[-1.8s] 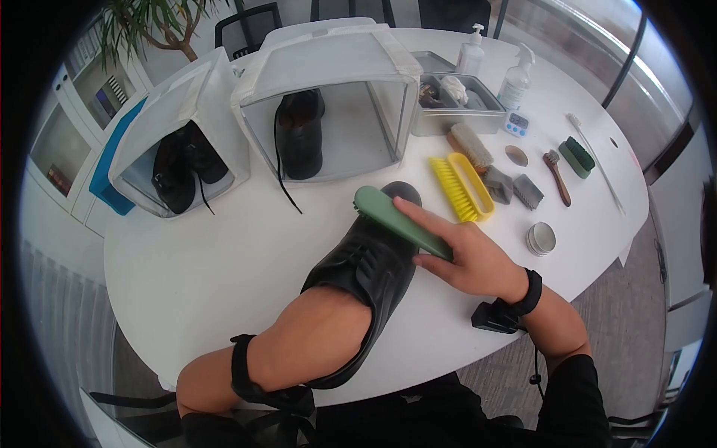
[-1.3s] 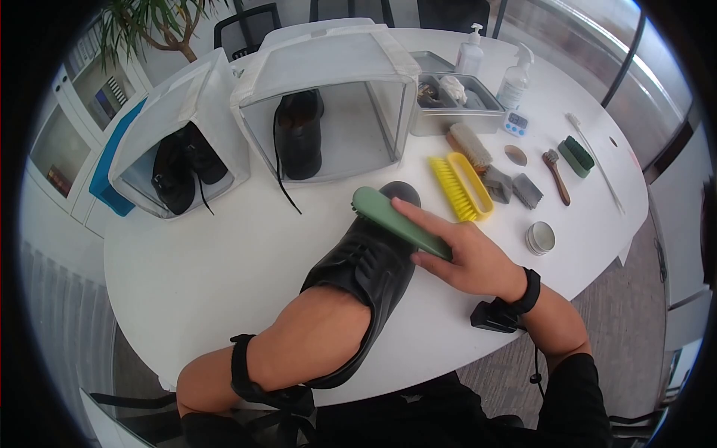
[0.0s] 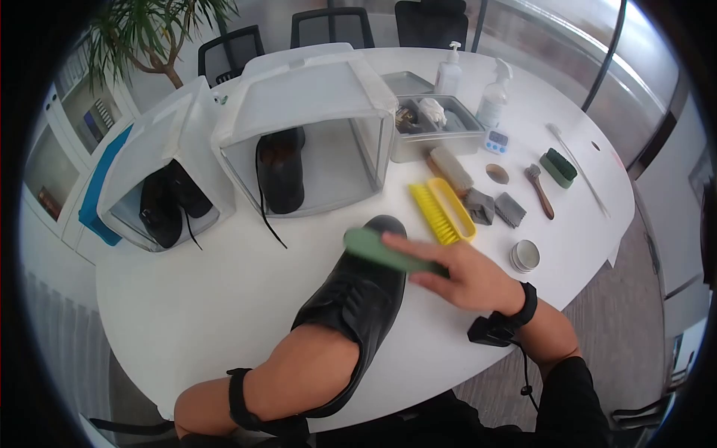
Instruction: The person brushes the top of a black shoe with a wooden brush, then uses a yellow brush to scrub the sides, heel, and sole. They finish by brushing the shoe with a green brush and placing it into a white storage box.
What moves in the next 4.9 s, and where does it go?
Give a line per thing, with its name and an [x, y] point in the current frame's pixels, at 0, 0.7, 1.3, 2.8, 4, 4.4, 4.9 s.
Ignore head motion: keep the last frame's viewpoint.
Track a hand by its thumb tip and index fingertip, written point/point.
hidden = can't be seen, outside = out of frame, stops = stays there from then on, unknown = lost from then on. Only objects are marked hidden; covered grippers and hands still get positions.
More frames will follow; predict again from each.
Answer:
left hand: [345, 357]/[360, 337] [347, 356]/[356, 340] [345, 356]/[360, 336] [348, 355]/[359, 335] [350, 352]/[366, 326] stops
right hand: [413, 278]/[387, 233] [416, 277]/[390, 224] [413, 284]/[387, 230] [405, 293]/[380, 236] [408, 296]/[380, 240] [407, 297]/[379, 240] [402, 297]/[379, 235]

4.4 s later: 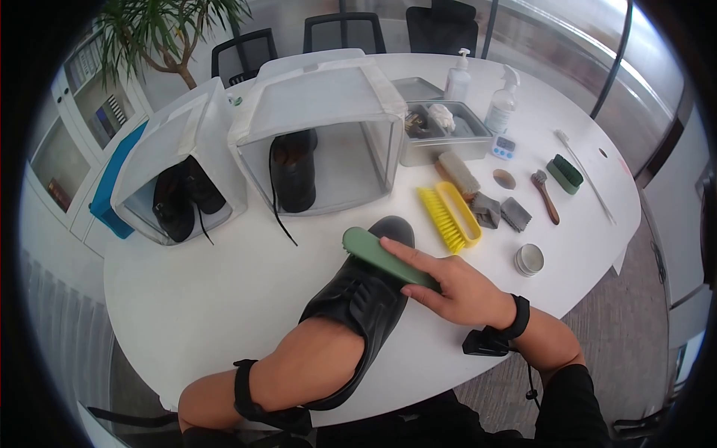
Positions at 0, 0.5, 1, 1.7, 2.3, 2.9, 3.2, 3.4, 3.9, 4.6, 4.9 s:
left hand: [354, 346]/[372, 318] [355, 344]/[374, 317] [355, 346]/[373, 319] [354, 345]/[370, 320] [357, 344]/[372, 321] [353, 344]/[368, 324] [353, 345]/[366, 326] [352, 345]/[365, 327] [352, 345]/[364, 328] [351, 349]/[359, 337] [356, 348]/[368, 329]

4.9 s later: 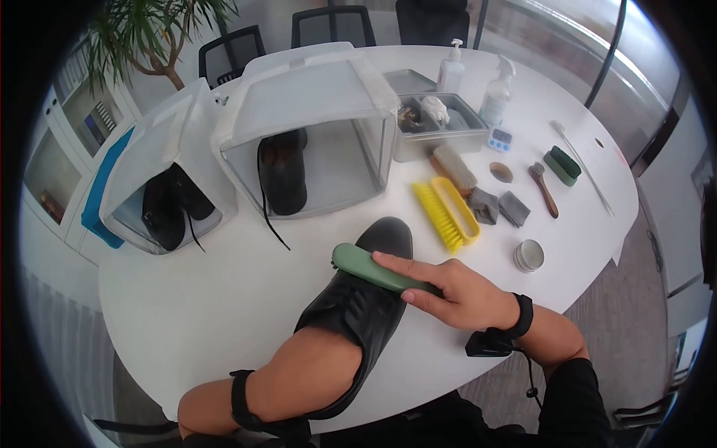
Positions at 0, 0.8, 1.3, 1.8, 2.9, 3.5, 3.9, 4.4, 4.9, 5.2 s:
black leather shoe: [358, 305] [361, 315] [362, 312] [358, 307] [354, 308] [352, 309] [353, 307] [357, 303] [328, 288] [350, 312]
light green long-handled brush: [382, 271] [391, 274] [389, 273] [396, 248] [395, 250] [391, 252] [393, 251] [390, 250] [386, 254] [386, 256]
left hand: [355, 356]/[367, 337] [366, 372]/[384, 341] [365, 365]/[376, 333] [351, 356]/[356, 336] [345, 357]/[349, 338] [343, 352]/[355, 324] [338, 352]/[343, 326] [338, 360]/[331, 362] [307, 330]/[307, 313] [356, 324]/[366, 283]
right hand: [409, 297]/[381, 253] [412, 291]/[390, 241] [407, 297]/[380, 245] [412, 280]/[392, 226] [408, 282]/[388, 225] [405, 278]/[385, 224] [408, 282]/[390, 226] [405, 282]/[388, 226] [400, 280]/[389, 224] [404, 287]/[389, 228]

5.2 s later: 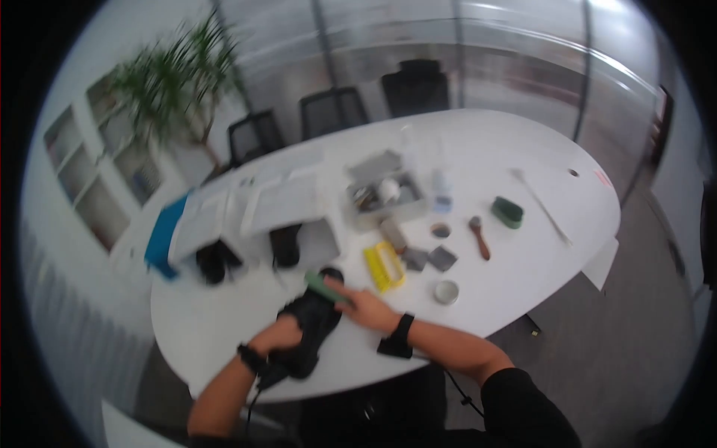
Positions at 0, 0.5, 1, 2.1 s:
black leather shoe: [310, 321] [298, 346] [269, 358] [251, 395]
light green long-handled brush: [326, 290] [316, 295] [284, 336] [290, 401]
left hand: [313, 328]/[321, 306] [296, 374]/[306, 343] [272, 391]/[272, 365] [261, 415]/[245, 380]
right hand: [338, 308]/[327, 276] [341, 320]/[313, 283] [310, 351]/[271, 323] [320, 415]/[279, 392]

